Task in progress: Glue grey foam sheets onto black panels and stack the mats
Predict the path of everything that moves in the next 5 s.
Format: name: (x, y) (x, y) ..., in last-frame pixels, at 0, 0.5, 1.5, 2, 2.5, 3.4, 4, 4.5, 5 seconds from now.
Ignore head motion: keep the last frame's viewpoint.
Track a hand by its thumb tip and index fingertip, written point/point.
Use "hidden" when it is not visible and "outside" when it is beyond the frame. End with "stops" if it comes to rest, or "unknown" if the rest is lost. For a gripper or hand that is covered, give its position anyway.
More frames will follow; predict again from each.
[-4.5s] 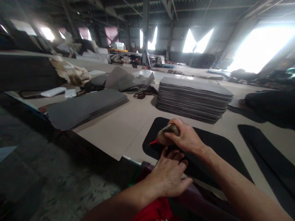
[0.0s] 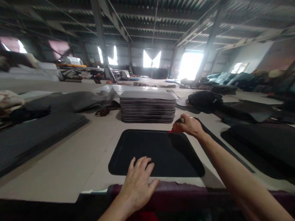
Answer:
glue bottle with red nozzle: (178, 126) (201, 132) (203, 135) (220, 155) (218, 154) (240, 180) (202, 166) (173, 158) (144, 156)
left hand: (156, 179)/(155, 166) (155, 177)/(155, 165) (155, 176)/(154, 165) (155, 176)/(154, 165) (155, 176)/(154, 165) (156, 176)/(155, 165) (156, 178)/(155, 164) (123, 181)/(127, 175) (120, 185)/(125, 181)
right hand: (179, 122)/(180, 120) (202, 130)/(204, 127) (204, 132)/(207, 130) (221, 153)/(224, 148) (220, 152)/(223, 146) (240, 176)/(242, 169) (202, 164)/(202, 156) (173, 157)/(174, 149) (144, 154)/(145, 146)

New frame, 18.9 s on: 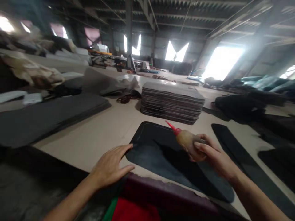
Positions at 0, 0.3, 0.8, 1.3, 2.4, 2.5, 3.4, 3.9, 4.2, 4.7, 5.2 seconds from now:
glue bottle with red nozzle: hidden (179, 143) (170, 150) (151, 154) (147, 150) (149, 150) (144, 149) (146, 149) (140, 148) (143, 147) (138, 147)
left hand: (131, 165)/(131, 146) (131, 168)/(130, 142) (131, 169)/(128, 140) (132, 168)/(129, 141) (133, 166)/(127, 157) (133, 166)/(127, 158) stops

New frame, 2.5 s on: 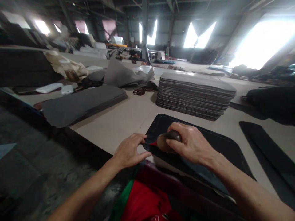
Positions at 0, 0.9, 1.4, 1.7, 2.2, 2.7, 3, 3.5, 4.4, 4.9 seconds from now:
glue bottle with red nozzle: (167, 141) (162, 139) (165, 139) (159, 138) (162, 138) (157, 137) (164, 138) (159, 137) (171, 140) (208, 154)
right hand: (171, 140)/(172, 138) (167, 137)/(167, 135) (171, 138)/(172, 136) (164, 136)/(165, 134) (166, 136)/(169, 134) (162, 135)/(164, 133) (167, 136)/(170, 135) (164, 135)/(164, 132) (176, 137)/(176, 136) (214, 150)/(213, 149)

